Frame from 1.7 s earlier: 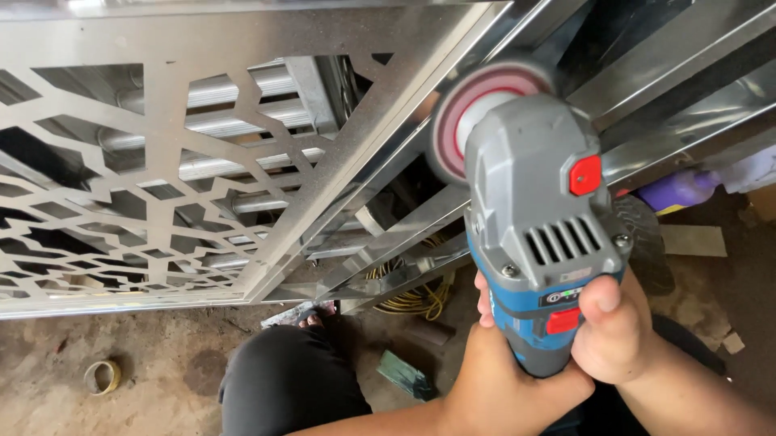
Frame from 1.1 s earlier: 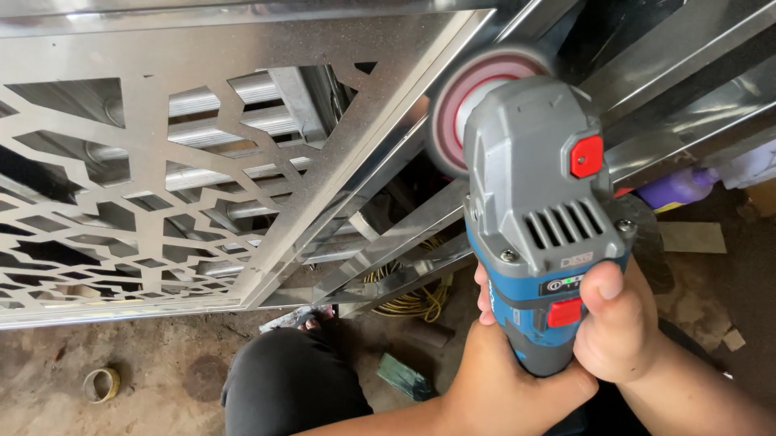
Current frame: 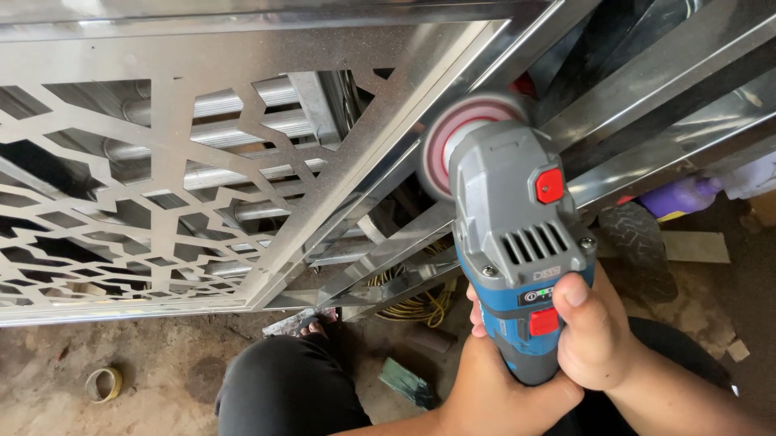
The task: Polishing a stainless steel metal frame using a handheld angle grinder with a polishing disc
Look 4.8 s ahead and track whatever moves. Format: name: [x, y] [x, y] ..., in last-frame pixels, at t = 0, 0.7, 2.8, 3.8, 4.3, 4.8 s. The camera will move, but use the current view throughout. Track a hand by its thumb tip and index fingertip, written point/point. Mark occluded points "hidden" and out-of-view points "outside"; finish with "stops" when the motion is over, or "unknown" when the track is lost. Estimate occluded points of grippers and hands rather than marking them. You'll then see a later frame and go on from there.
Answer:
blue and grey angle grinder: [515, 241] [498, 251] [562, 240] [536, 221] [526, 226] [518, 233]
left hand: [588, 361]/[574, 310] [576, 366]/[554, 310] [689, 300]/[533, 324] [522, 349]/[497, 342] [518, 352]/[492, 355] [511, 358]/[497, 336]
right hand: [563, 285]/[484, 293] [537, 290]/[474, 308] [654, 302]/[485, 295] [628, 260]/[488, 266] [611, 263]/[476, 272] [601, 266]/[472, 279]

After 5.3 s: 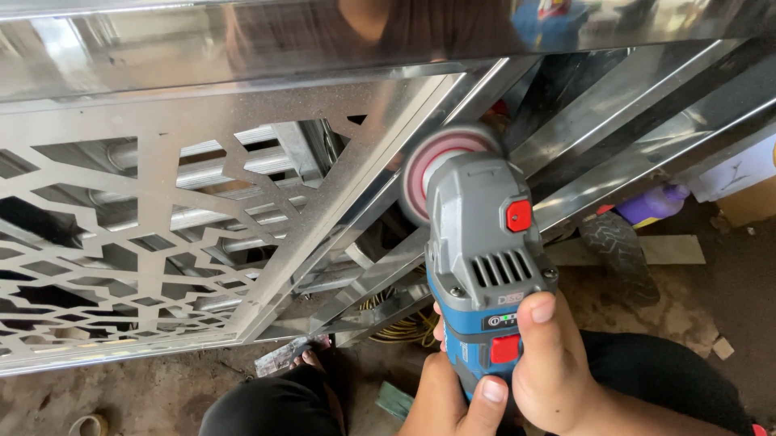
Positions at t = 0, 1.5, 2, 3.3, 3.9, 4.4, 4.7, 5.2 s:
blue and grey angle grinder: [486, 265] [461, 281] [456, 284] [432, 293] [470, 292] [472, 271] [468, 270] [457, 278]
left hand: [493, 386]/[485, 367] [480, 390]/[477, 384] [476, 391]/[474, 381] [462, 396]/[465, 367] [483, 397]/[473, 365] [490, 384]/[480, 350] [488, 384]/[476, 349] [481, 387]/[474, 352]
right hand: [548, 295]/[454, 307] [506, 311]/[448, 323] [498, 312]/[441, 328] [464, 317]/[428, 319] [514, 338]/[444, 337] [528, 305]/[447, 325] [518, 308]/[443, 325] [503, 309]/[435, 330]

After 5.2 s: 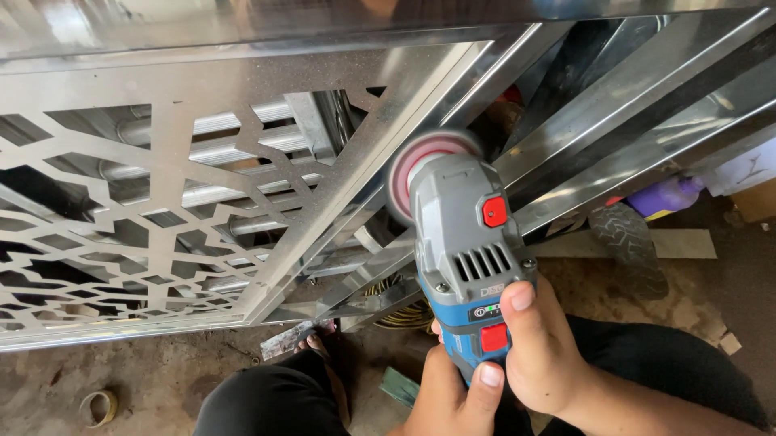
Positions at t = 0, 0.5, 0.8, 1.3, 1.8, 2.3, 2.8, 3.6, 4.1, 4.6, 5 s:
blue and grey angle grinder: [469, 260] [462, 265] [454, 267] [439, 273] [436, 281] [436, 287] [496, 252] [487, 258] [477, 263] [462, 269] [455, 270]
left hand: [490, 370]/[482, 337] [485, 373]/[477, 335] [482, 372]/[475, 336] [470, 374]/[467, 346] [470, 374]/[469, 341] [463, 380]/[463, 350] [513, 369]/[505, 349] [506, 378]/[492, 348] [499, 377]/[484, 355] [489, 378]/[479, 358] [484, 378]/[474, 352]
right hand: [519, 287]/[446, 311] [511, 293]/[442, 317] [499, 293]/[438, 322] [477, 297]/[429, 308] [472, 300]/[435, 298] [469, 316]/[439, 281] [566, 288]/[458, 302] [549, 288]/[452, 315] [535, 293]/[448, 327] [515, 298]/[438, 321] [505, 297]/[434, 326]

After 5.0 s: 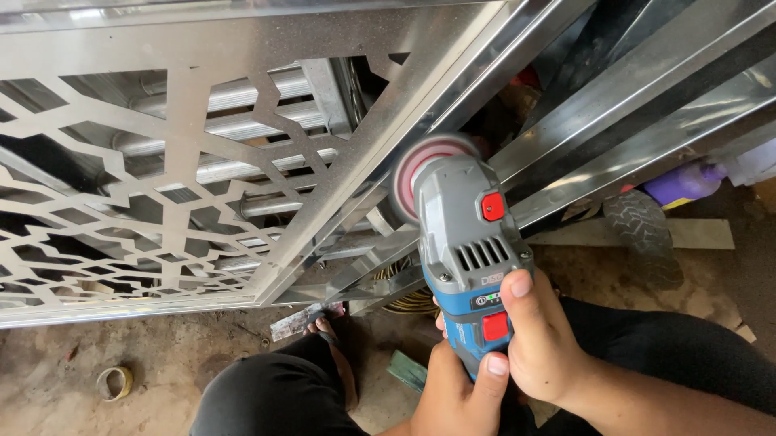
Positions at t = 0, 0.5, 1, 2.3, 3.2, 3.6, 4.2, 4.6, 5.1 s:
blue and grey angle grinder: [469, 252] [460, 256] [448, 260] [461, 247] [446, 254] [441, 258] [489, 254] [563, 210] [595, 175]
left hand: [495, 360]/[485, 335] [491, 360]/[481, 335] [482, 358]/[480, 335] [491, 355]/[480, 323] [482, 356]/[471, 335] [477, 357]/[469, 334] [505, 364]/[495, 324] [559, 347]/[561, 284] [594, 323]/[583, 308]
right hand: [524, 275]/[447, 306] [507, 278]/[448, 306] [491, 280]/[440, 301] [509, 274]/[445, 302] [488, 275]/[435, 310] [480, 279]/[431, 293] [546, 293]/[460, 304] [666, 257]/[504, 259] [734, 212]/[534, 238]

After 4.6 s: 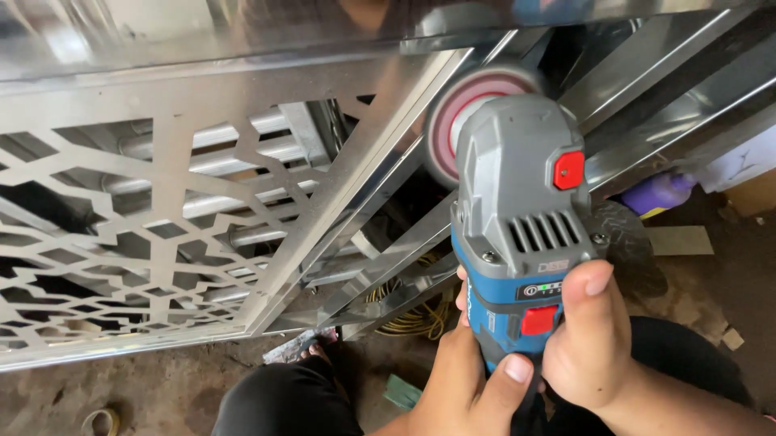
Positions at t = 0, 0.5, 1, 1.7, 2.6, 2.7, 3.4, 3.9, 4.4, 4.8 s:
blue and grey angle grinder: [519, 229] [544, 196] [528, 209] [547, 192] [544, 203] [551, 197] [521, 219] [500, 231] [515, 228] [557, 205]
left hand: [522, 358]/[528, 298] [553, 334]/[551, 320] [542, 345]/[541, 325] [553, 334]/[546, 324] [556, 336]/[553, 328] [562, 335]/[555, 328] [542, 349]/[519, 326] [525, 358]/[500, 322] [526, 355]/[505, 316] [558, 338]/[543, 347]
right hand: [600, 270]/[471, 278] [649, 227]/[496, 256] [618, 238]/[485, 269] [649, 224]/[495, 254] [640, 230]/[496, 268] [653, 226]/[499, 266] [610, 242]/[483, 284] [576, 256]/[472, 306] [590, 259]/[475, 294] [671, 250]/[500, 258]

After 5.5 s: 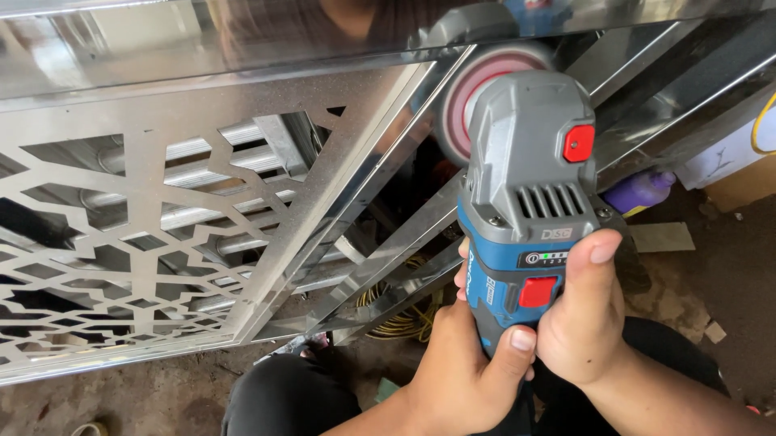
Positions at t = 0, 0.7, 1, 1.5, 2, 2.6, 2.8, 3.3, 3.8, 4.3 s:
blue and grey angle grinder: [524, 202] [518, 205] [501, 219] [518, 198] [509, 207] [515, 202] [518, 206] [548, 196] stops
left hand: [526, 329]/[526, 362] [526, 333]/[527, 364] [518, 341]/[526, 355] [530, 330]/[531, 362] [526, 338]/[529, 360] [532, 335]/[531, 356] [536, 340]/[532, 357] [549, 363]/[542, 343] [549, 371]/[559, 330] [550, 373]/[558, 342]
right hand: [617, 243]/[472, 257] [611, 239]/[469, 262] [579, 244]/[465, 282] [613, 229]/[472, 264] [603, 237]/[466, 274] [613, 232]/[470, 268] [613, 238]/[472, 271] [635, 232]/[500, 219] [649, 216]/[523, 166] [647, 221]/[522, 157]

